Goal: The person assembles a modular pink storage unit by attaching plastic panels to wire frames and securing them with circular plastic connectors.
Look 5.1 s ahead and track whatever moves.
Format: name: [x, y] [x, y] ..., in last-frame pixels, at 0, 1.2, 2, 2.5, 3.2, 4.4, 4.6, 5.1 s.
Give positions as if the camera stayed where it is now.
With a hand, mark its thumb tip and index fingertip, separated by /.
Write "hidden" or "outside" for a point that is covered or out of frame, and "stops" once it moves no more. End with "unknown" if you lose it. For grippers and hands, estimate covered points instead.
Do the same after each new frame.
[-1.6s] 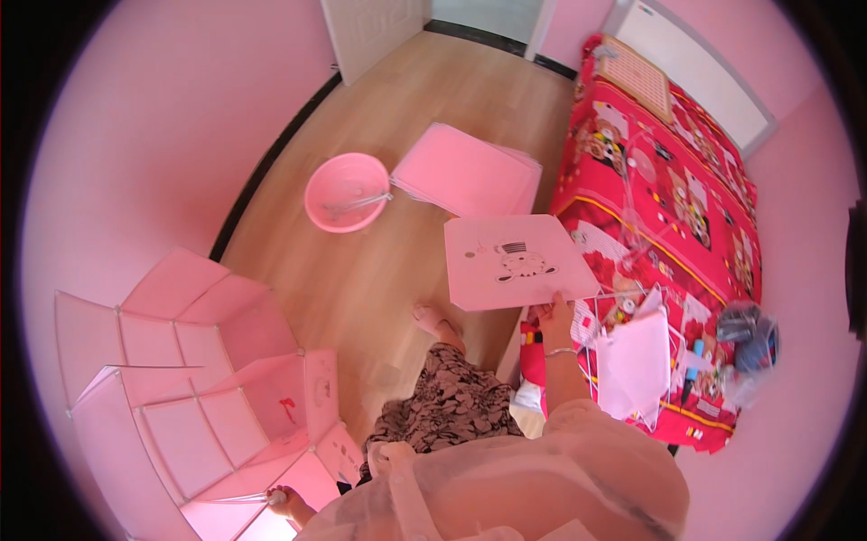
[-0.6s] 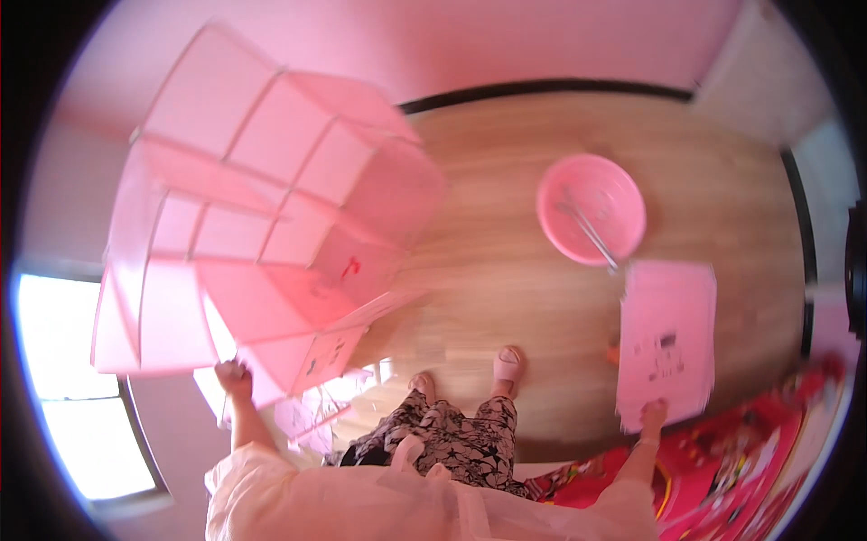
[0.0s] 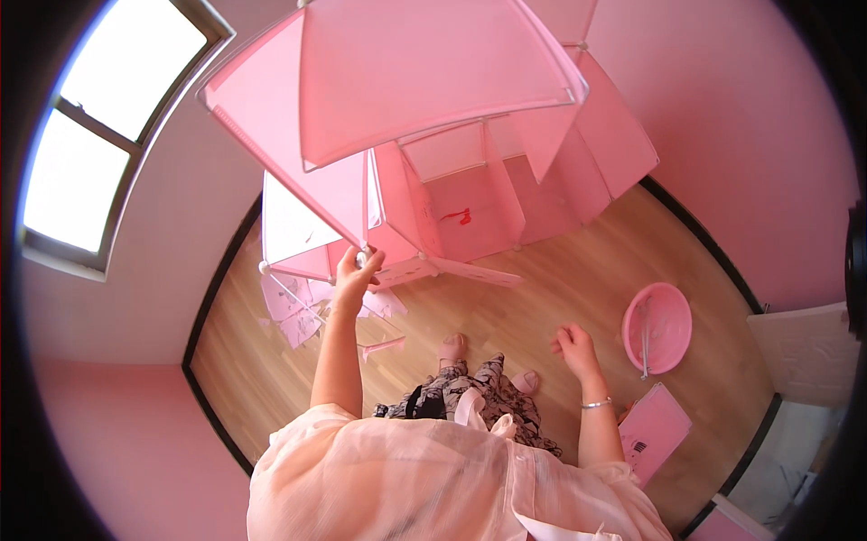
plain pink framed panel: [427, 68] [427, 68] [427, 68] [427, 68] [430, 29] [432, 24] [415, 31] [419, 25]
plain pink framed panel: [278, 135] [278, 135] [278, 135] [278, 135] [278, 135] [278, 135] [278, 135] [288, 110]
white round connector: [363, 258] hidden [642, 361] hidden hidden hidden hidden hidden
left hand: [380, 252]/[376, 252] [517, 327]/[516, 295] [600, 335]/[599, 328] [570, 245]/[570, 247] [509, 100]/[527, 115] [613, 91]/[602, 98] [587, 108]/[577, 117] [278, 165]/[280, 183]
right hand: [560, 330]/[557, 330] [527, 279]/[506, 271] [650, 355]/[647, 355] [646, 305]/[643, 306] [616, 84]/[604, 87] [496, 122]/[455, 69] [477, 83]/[435, 60] [501, 80]/[455, 61]

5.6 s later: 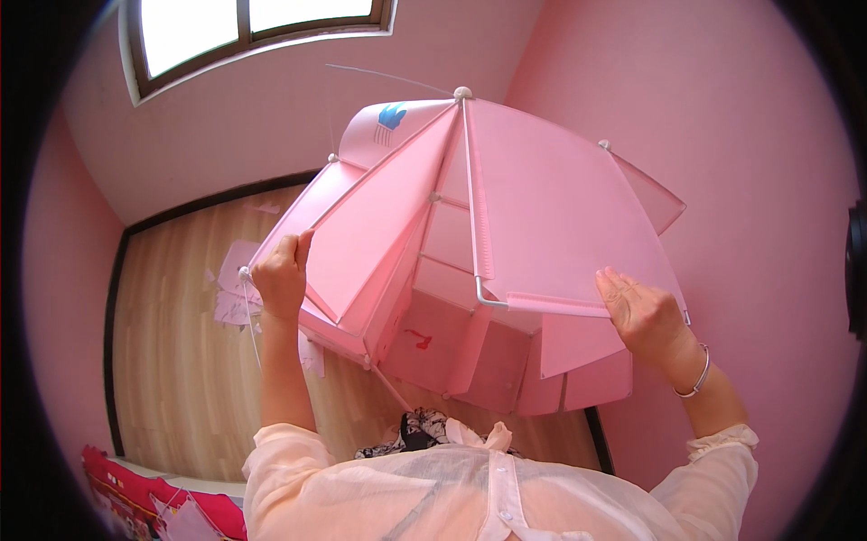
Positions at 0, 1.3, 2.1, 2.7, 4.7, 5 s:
plain pink framed panel: [558, 223] [692, 393] outside outside hidden hidden
plain pink framed panel: [373, 223] [417, 301] [519, 435] [536, 526] hidden hidden
plain pink framed panel: [576, 345] [576, 345] [576, 345] [576, 345] [576, 345] [562, 262]
left hand: [310, 233]/[296, 249] [311, 261]/[306, 279] [533, 392]/[528, 390] [610, 461]/[601, 455] [510, 256]/[509, 254] [547, 166]/[546, 154]
right hand: [617, 296]/[607, 274] [740, 469]/[737, 462] outside outside [584, 309]/[578, 322] [562, 289]/[572, 295]

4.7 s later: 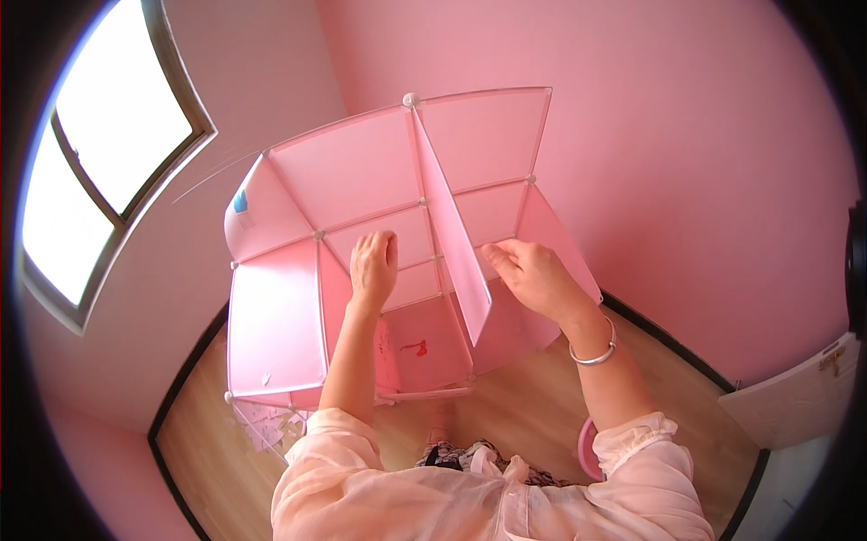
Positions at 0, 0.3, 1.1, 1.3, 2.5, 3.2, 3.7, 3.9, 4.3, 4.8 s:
plain pink framed panel: [451, 230] [455, 227] [466, 237] [480, 273] [642, 518] outside [670, 531] stops
left hand: [396, 243]/[394, 241] [387, 123]/[379, 112] [397, 109]/[384, 121] [395, 105]/[381, 117] [532, 391]/[542, 387] [527, 490]/[527, 484] [537, 457]/[530, 453] [530, 394]/[524, 391] [532, 101]/[530, 95] [525, 47]/[500, 50]
right hand: [500, 255]/[510, 270] [471, 242]/[488, 241] [499, 324]/[512, 329] [517, 362]/[524, 362] outside outside [649, 537]/[649, 536] [655, 490]/[654, 490] [645, 329]/[645, 339] [585, 217]/[589, 220]

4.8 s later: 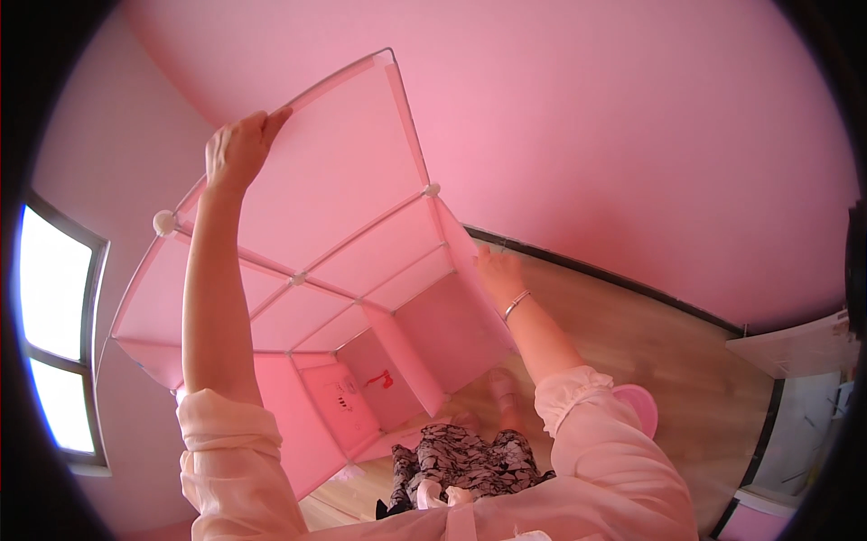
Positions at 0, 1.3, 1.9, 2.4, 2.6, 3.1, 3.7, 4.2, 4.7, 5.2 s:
plain pink framed panel: [325, 176] [325, 176] [325, 176] [325, 176] [325, 176] [325, 176] [325, 176] [325, 176] [325, 176] [321, 224]
white round connector: [165, 222] [165, 222] [165, 222] [179, 188] [187, 171] [208, 229] [630, 409] hidden hidden hidden
left hand: [284, 113]/[258, 139] [274, 199]/[250, 220] [152, 302]/[151, 308] [154, 311]/[153, 319] [151, 302]/[150, 312] [160, 308]/[159, 317] [329, 303]/[332, 279] [541, 460]/[558, 450] [226, 290]/[197, 268] [142, 310]/[142, 315]
right hand: [483, 261]/[489, 259] [452, 264]/[460, 252] [164, 292]/[166, 259] [147, 312]/[158, 286] [144, 172]/[168, 178] [162, 259]/[179, 247] [629, 398]/[625, 397] [614, 453]/[611, 453] [575, 333]/[576, 329] [155, 307]/[163, 280]

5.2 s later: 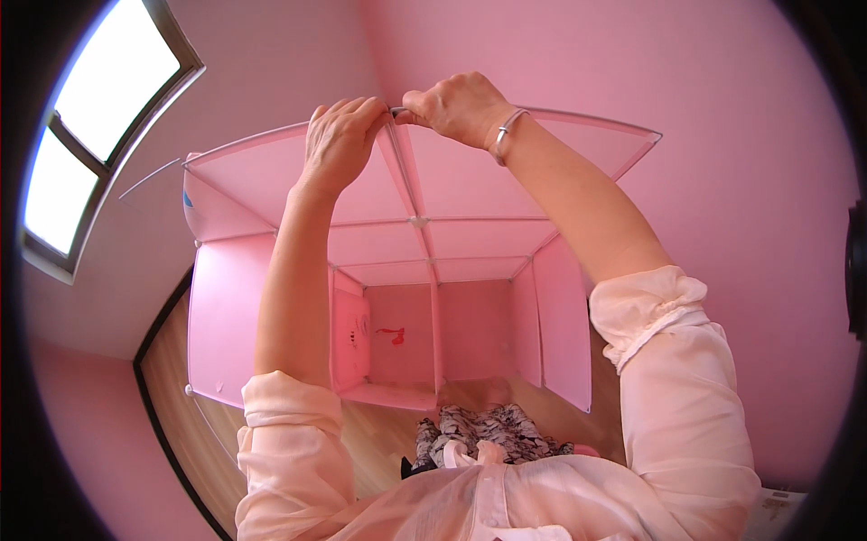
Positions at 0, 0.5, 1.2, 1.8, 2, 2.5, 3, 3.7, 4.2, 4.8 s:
plain pink framed panel: [528, 165] [535, 153] [710, 296] [603, 478] [605, 500] [556, 496] [550, 491] hidden hidden hidden
pink panel with wire frame and torn blue-print sheet: [219, 210] [219, 210] [219, 210] [219, 210] [219, 210] [219, 210] [219, 210] [219, 210] [219, 210] [285, 179]
left hand: [385, 117]/[376, 120] [381, 116]/[374, 117] [421, 131]/[428, 112] [509, 376]/[510, 374] [488, 379]/[488, 378] [525, 414]/[523, 412] [503, 407]/[499, 406] [380, 309]/[378, 307] [317, 263]/[317, 263] [262, 109]/[259, 112]
right hand: [406, 124]/[433, 114] [493, 90]/[515, 86] [782, 358]/[779, 347] [655, 488]/[654, 488] [641, 513]/[643, 515] [525, 521]/[530, 516] [512, 496]/[510, 496] [560, 322]/[559, 321] [336, 103]/[348, 91] [302, 115]/[323, 106]

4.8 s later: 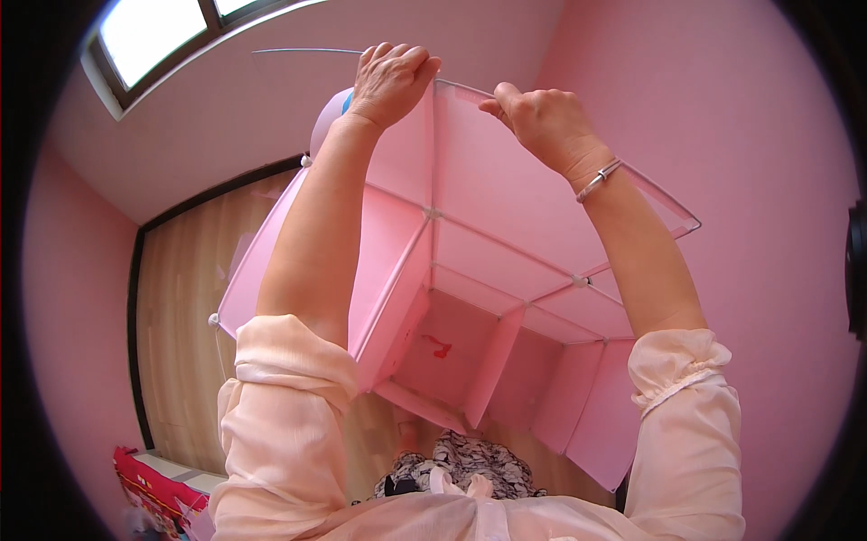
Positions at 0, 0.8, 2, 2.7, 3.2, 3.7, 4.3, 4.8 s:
pink panel with wire frame and torn blue-print sheet: [393, 149] [383, 166] [249, 215] [371, 277] [365, 340] [336, 384] [311, 462] [287, 419]
left hand: [431, 60]/[422, 62] [388, 106]/[370, 120] [183, 193]/[180, 217] [185, 404]/[202, 410] [303, 450]/[289, 477] [236, 450]/[244, 461] [228, 525]/[239, 534] [218, 484]/[226, 498]
right hand: [490, 105]/[517, 109] [503, 105]/[533, 111] [524, 125]/[547, 109] [502, 327]/[508, 319] [384, 420]/[351, 368] [309, 365]/[306, 357] [361, 226]/[368, 231] [255, 461]/[275, 449]

